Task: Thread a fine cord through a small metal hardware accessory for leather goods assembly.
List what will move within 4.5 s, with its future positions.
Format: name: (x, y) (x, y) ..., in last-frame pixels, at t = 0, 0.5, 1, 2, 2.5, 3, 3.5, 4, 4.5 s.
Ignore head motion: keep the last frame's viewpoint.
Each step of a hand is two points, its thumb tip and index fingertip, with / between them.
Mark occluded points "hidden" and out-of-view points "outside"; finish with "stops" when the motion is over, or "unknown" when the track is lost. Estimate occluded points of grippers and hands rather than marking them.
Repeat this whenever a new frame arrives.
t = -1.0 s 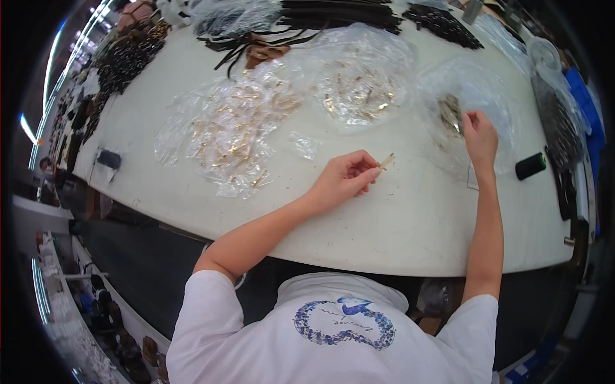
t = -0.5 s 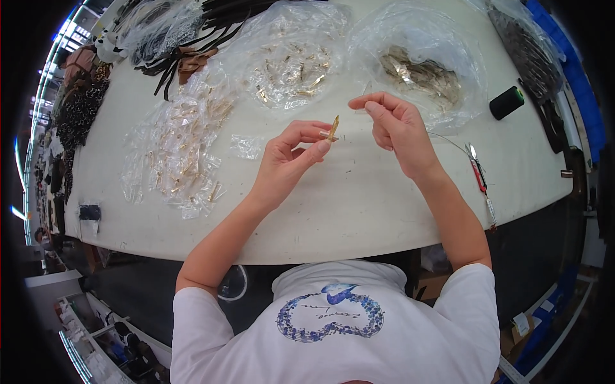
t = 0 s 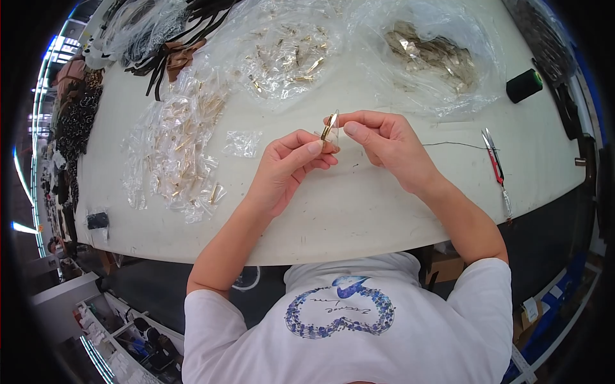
gold metal hardware pieces: (328, 129) (319, 132) (341, 149) (335, 143) (329, 137) (332, 148) (332, 142) (336, 151) (317, 161)
thin translucent leaf-shaped piece: (337, 127) (340, 133) (344, 139) (337, 134) (340, 126) (335, 141) (335, 133) (339, 140) (326, 147)
left hand: (316, 142)/(323, 149) (308, 143)/(313, 149) (333, 157)/(333, 160) (329, 155)/(332, 145) (315, 144)/(319, 141) (324, 155)/(322, 145) (324, 151)/(322, 143) (324, 167)/(322, 152) (300, 174)/(307, 167)
right hand: (351, 128)/(334, 127) (356, 124)/(358, 131) (353, 130)/(359, 137) (349, 132)/(347, 138) (347, 133)/(340, 138) (345, 143)/(340, 146) (347, 135)/(345, 140) (350, 144)/(348, 145) (341, 158)/(337, 159)

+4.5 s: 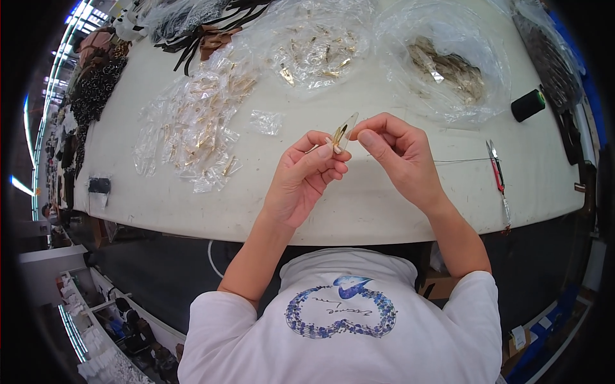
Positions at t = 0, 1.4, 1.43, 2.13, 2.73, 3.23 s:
gold metal hardware pieces: (339, 137) (350, 143) (350, 144) (347, 149) (345, 149) (324, 141)
thin translucent leaf-shaped piece: (349, 126) (358, 131) (358, 132) (352, 139) (345, 139) (331, 127)
left hand: (323, 146)/(328, 143) (339, 154)/(335, 141) (340, 154)/(336, 141) (339, 159)/(333, 146) (333, 154)/(331, 145) (305, 148)/(313, 142)
right hand: (362, 135)/(358, 138) (370, 139)/(360, 136) (369, 139)/(359, 137) (366, 142)/(358, 143) (365, 142)/(356, 143) (363, 149)/(352, 142)

